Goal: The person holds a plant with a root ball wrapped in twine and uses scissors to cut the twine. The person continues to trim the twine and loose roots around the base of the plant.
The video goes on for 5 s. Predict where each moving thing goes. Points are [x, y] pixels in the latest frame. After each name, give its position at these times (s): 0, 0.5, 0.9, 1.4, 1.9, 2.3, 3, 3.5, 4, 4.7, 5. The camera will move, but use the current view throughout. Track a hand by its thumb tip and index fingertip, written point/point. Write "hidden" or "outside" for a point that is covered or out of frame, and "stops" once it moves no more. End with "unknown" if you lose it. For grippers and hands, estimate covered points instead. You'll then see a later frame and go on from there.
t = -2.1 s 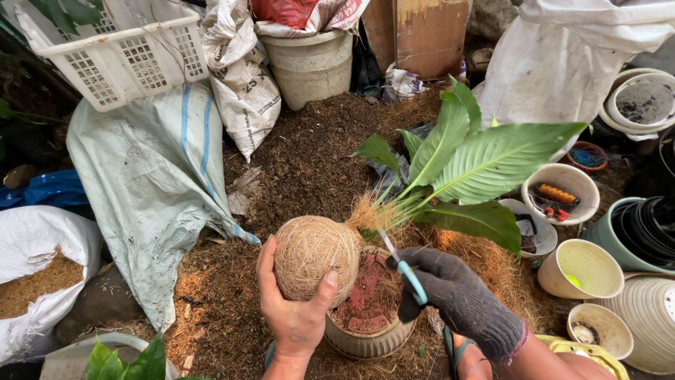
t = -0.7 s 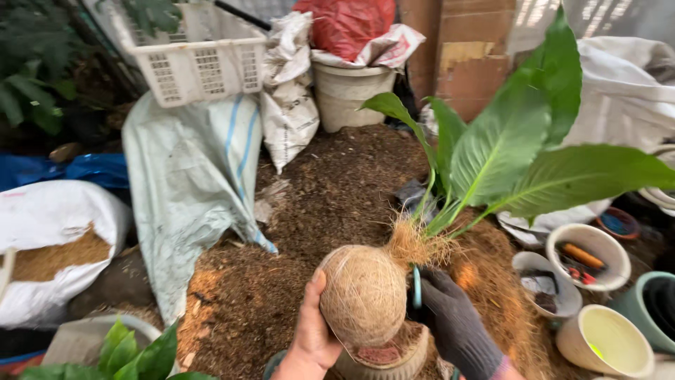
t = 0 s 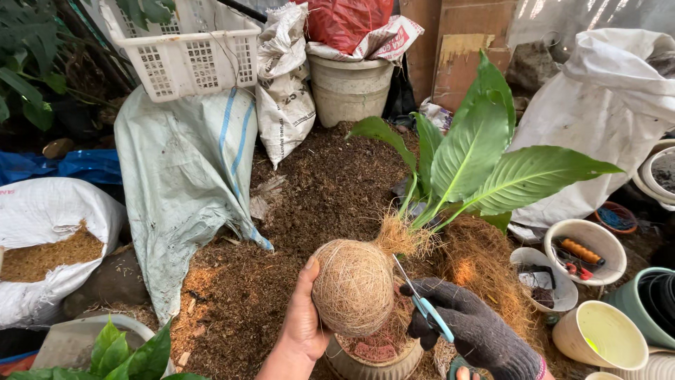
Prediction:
scissors with light blue handles: [418, 299] [420, 294] [419, 298] [415, 303] [415, 302] [416, 298] [432, 293] [423, 293] [420, 294] [419, 301] [418, 300]
left hand: [312, 264]/[336, 259] [316, 266]/[335, 258] [317, 265]/[334, 256] [326, 272]/[328, 257] [324, 270]/[323, 257] [327, 272]/[326, 258] [315, 267]/[326, 255] [313, 266]/[327, 257] [320, 270]/[324, 258] stops
right hand: [423, 307]/[404, 292] [428, 302]/[410, 286] [428, 307]/[409, 291] [422, 316]/[410, 289] [419, 312]/[409, 289] [423, 307]/[406, 291] [444, 299]/[420, 295] [436, 299]/[412, 293] [428, 303]/[408, 289] [427, 308]/[406, 298] [423, 311]/[404, 292]

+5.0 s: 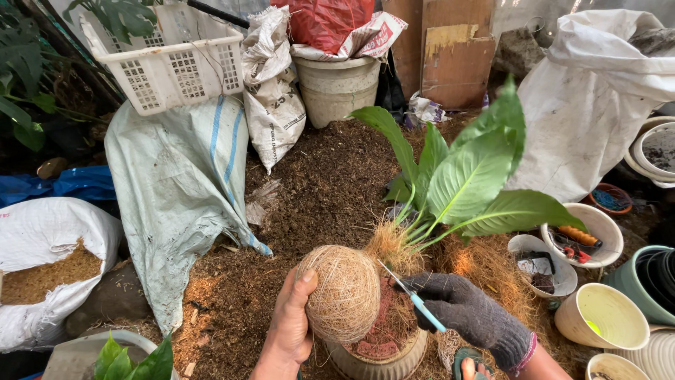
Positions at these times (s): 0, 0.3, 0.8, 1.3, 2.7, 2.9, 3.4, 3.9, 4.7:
left hand: [310, 273]/[318, 261] [306, 272]/[318, 261] [308, 278]/[310, 258] [306, 276]/[310, 258] [310, 282]/[303, 257] [316, 285]/[307, 255] [319, 287]/[303, 251] [324, 290]/[306, 251] [323, 292]/[307, 254]
right hand: [418, 306]/[398, 288] [415, 307]/[399, 283] [413, 305]/[395, 288] [412, 308]/[395, 284] [422, 303]/[403, 302] [422, 303]/[403, 302] [411, 316]/[394, 288] [412, 314]/[395, 286] [415, 299]/[401, 289]

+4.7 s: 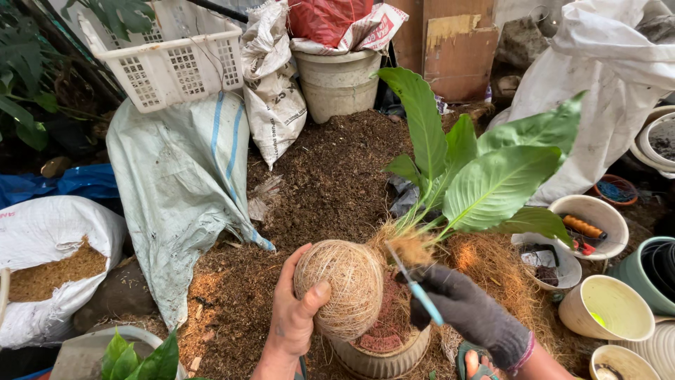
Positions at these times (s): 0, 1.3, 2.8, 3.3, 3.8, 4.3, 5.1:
scissors with light blue handles: [413, 285] [409, 299] [413, 297] [414, 288] [409, 291] [403, 294] [411, 296]
left hand: [324, 287]/[308, 249] [317, 293]/[304, 245] [324, 294]/[300, 245] [326, 292]/[302, 245] [329, 291]/[303, 248] [331, 291]/[305, 248] [342, 305]/[311, 248]
right hand: [417, 292]/[403, 283] [415, 309]/[396, 286] [421, 302]/[399, 298] [421, 293]/[400, 291] [415, 301]/[399, 280] [408, 306]/[398, 273] [416, 304]/[399, 286]

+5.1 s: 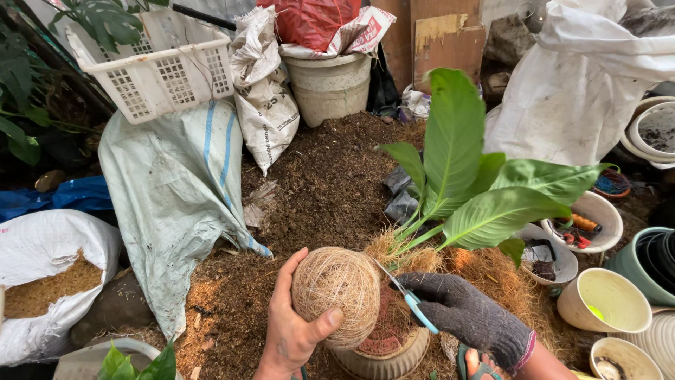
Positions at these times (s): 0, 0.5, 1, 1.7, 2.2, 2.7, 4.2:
left hand: [336, 308]/[305, 252] [336, 311]/[303, 252] [317, 299]/[291, 249] [321, 303]/[292, 250] [320, 302]/[290, 251] [322, 305]/[292, 251] [329, 320]/[291, 253]
right hand: [412, 304]/[395, 287] [407, 306]/[391, 292] [428, 295]/[406, 296] [415, 310]/[393, 298] [409, 311]/[391, 296] [414, 304]/[395, 302] [419, 301]/[396, 308]

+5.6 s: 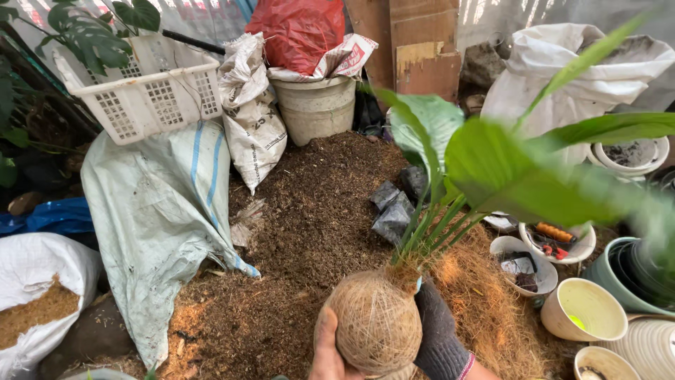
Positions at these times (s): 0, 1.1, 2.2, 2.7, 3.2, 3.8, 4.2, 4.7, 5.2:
leafy plant with twine-wrapped root ball: [372, 321] [325, 299] [329, 300] [330, 300] [331, 302] [329, 302] [324, 302] stops
scissors with light blue handles: [419, 283] [388, 300] [388, 302] [387, 301] [389, 302] [385, 301] [402, 289] [392, 302] [390, 302]
left hand: [324, 299]/[342, 289] [297, 278]/[302, 276] [301, 277]/[306, 275] [307, 280]/[304, 279] [311, 283]/[300, 282] [308, 284]/[297, 283] [300, 282]/[297, 279] [296, 281]/[300, 276] [308, 286]/[287, 280]
right hand: [423, 277]/[394, 274] [399, 305]/[377, 299] [392, 310]/[380, 288] [393, 314]/[382, 284] [394, 312]/[385, 281] [390, 311]/[377, 294] [412, 295]/[389, 291] [403, 306]/[381, 306] [401, 308]/[381, 306]

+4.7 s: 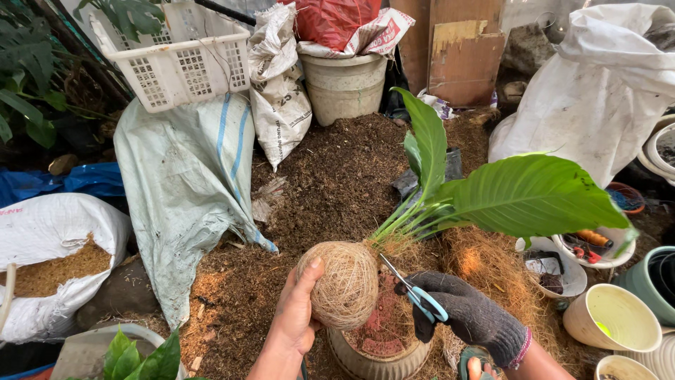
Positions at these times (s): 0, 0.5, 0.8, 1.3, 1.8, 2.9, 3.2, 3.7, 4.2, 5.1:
left hand: [315, 262]/[318, 257] [327, 268]/[304, 260] [327, 269]/[308, 259] [322, 267]/[307, 260] [320, 267]/[305, 260] [340, 277]/[300, 247] [338, 275]/[301, 249] [325, 270]/[298, 256] [337, 276]/[294, 248] [323, 269]/[294, 258]

